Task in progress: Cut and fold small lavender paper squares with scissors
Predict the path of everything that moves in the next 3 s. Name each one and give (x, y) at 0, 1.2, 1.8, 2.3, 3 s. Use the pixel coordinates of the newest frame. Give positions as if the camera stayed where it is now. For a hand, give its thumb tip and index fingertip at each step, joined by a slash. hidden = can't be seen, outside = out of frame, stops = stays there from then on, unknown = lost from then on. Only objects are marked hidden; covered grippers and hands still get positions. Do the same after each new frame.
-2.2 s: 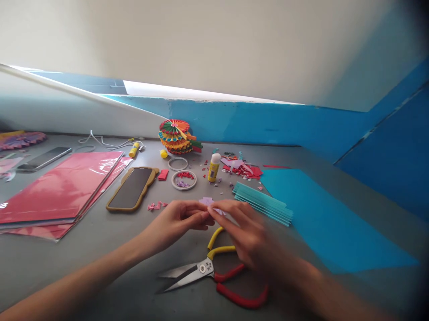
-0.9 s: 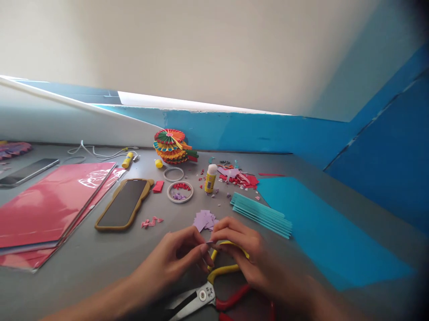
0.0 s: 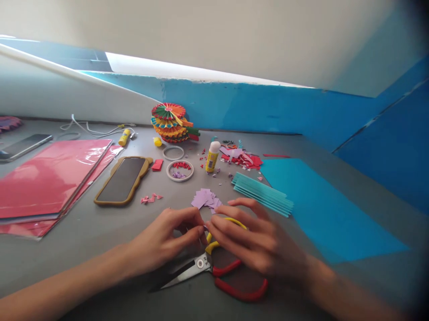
left hand: (209, 228)/(207, 241) (215, 230)/(207, 247) (214, 228)/(212, 249) (214, 231)/(216, 253) (212, 230)/(214, 240)
right hand: (221, 237)/(210, 229) (217, 238)/(213, 238) (215, 230)/(215, 251) (219, 234)/(217, 248) (214, 226)/(213, 236)

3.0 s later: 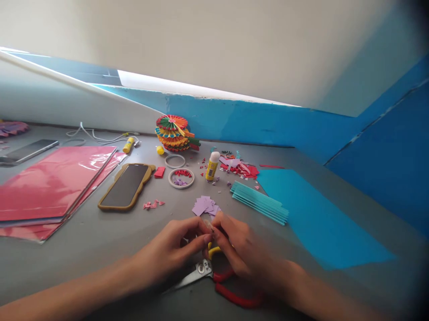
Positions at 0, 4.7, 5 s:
scissors with red and yellow handles: (208, 268) hidden (219, 231)
small lavender paper square: (211, 234) (193, 198) (193, 198)
left hand: (213, 233)/(214, 244) (193, 197)/(190, 210) (193, 198)/(190, 210)

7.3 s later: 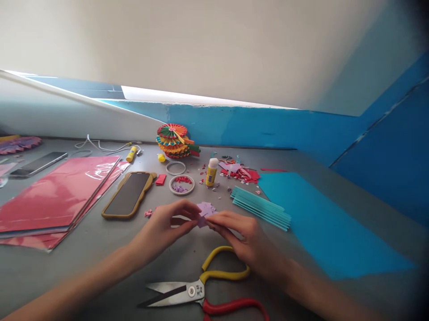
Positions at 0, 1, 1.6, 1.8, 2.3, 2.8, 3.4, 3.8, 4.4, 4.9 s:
small lavender paper square: (202, 219) (207, 232) (212, 248) (213, 251) (212, 252) (213, 254) (209, 244) (205, 227) (201, 230) (201, 231)
left hand: (199, 222)/(201, 214) (208, 238)/(213, 242) (213, 245)/(219, 255) (213, 248)/(217, 261) (213, 249)/(216, 263) (213, 250)/(216, 262) (213, 245)/(215, 257) (205, 228)/(210, 236) (204, 228)/(212, 231) (203, 226)/(211, 234)
right hand: (215, 229)/(202, 224) (223, 221)/(212, 213) (212, 235)/(219, 250) (212, 238)/(219, 253) (212, 239)/(218, 254) (213, 239)/(219, 254) (211, 238)/(216, 252) (215, 232)/(205, 231) (215, 249)/(201, 231) (220, 247)/(204, 230)

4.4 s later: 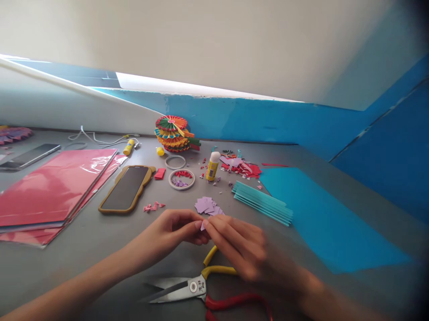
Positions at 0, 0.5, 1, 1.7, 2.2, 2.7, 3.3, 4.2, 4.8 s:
small lavender paper square: (203, 226) (203, 227) (208, 226) (213, 235) (210, 229) (211, 232) (209, 229) (211, 227) hidden
left hand: (206, 224)/(215, 227) (206, 222)/(213, 230) (208, 227)/(211, 230) (214, 236)/(217, 243) (211, 231)/(214, 243) (213, 228)/(211, 242) (210, 223)/(211, 240) (210, 224)/(208, 240) (217, 240)/(212, 260)
right hand: (218, 245)/(203, 227) (223, 243)/(206, 226) (235, 207)/(226, 215) (216, 229)/(222, 246) (223, 230)/(215, 236) (226, 237)/(211, 234) (231, 247)/(210, 236) (217, 222)/(210, 244) (213, 233)/(217, 252)

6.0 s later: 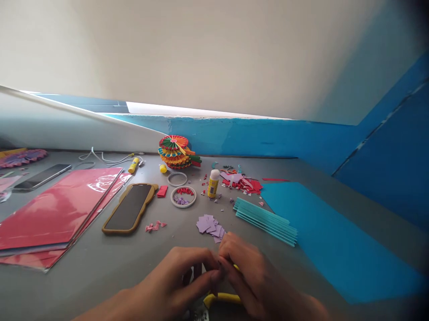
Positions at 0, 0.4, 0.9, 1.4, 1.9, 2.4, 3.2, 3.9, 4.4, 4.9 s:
scissors with red and yellow handles: (200, 310) (200, 310) (221, 281) (242, 250) (264, 218) (267, 208) (236, 251) (239, 246) (240, 245) (236, 239)
small lavender paper square: hidden (205, 239) (195, 220) (186, 202) hidden hidden (211, 196) (219, 207) stops
left hand: (223, 272)/(223, 286) (206, 247)/(205, 259) (178, 200)/(181, 207) (190, 204)/(186, 218) (243, 225)/(239, 237) (240, 221)/(240, 230) (213, 198)/(212, 208) (222, 208)/(219, 216) (223, 210)/(221, 218) (223, 210)/(222, 219)
right hand: (222, 262)/(223, 279) (225, 277)/(228, 276) unknown

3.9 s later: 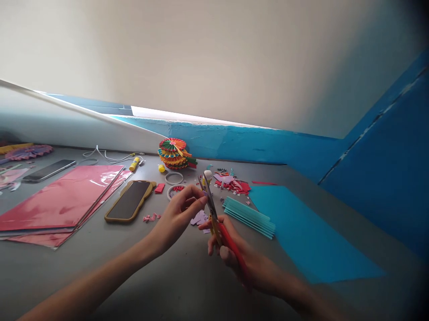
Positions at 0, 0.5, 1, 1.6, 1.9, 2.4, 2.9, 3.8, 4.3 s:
small lavender paper square: (206, 196) (206, 196) (207, 195) (204, 196) (203, 194) (203, 193) (202, 192) (200, 189) (204, 191)
left hand: (208, 197)/(206, 204) (208, 198)/(207, 206) (209, 199)/(208, 207) (206, 196)/(206, 204) (205, 195)/(204, 204) (203, 193)/(202, 202) (201, 191)/(201, 201) (200, 188)/(200, 197) (203, 191)/(204, 198)
right hand: (215, 244)/(206, 231) (214, 233)/(214, 237) (222, 232)/(215, 239) (217, 231)/(219, 238) (217, 230)/(221, 239) (217, 232)/(221, 239) (218, 231)/(226, 240) (215, 232)/(224, 237) (219, 232)/(221, 232)

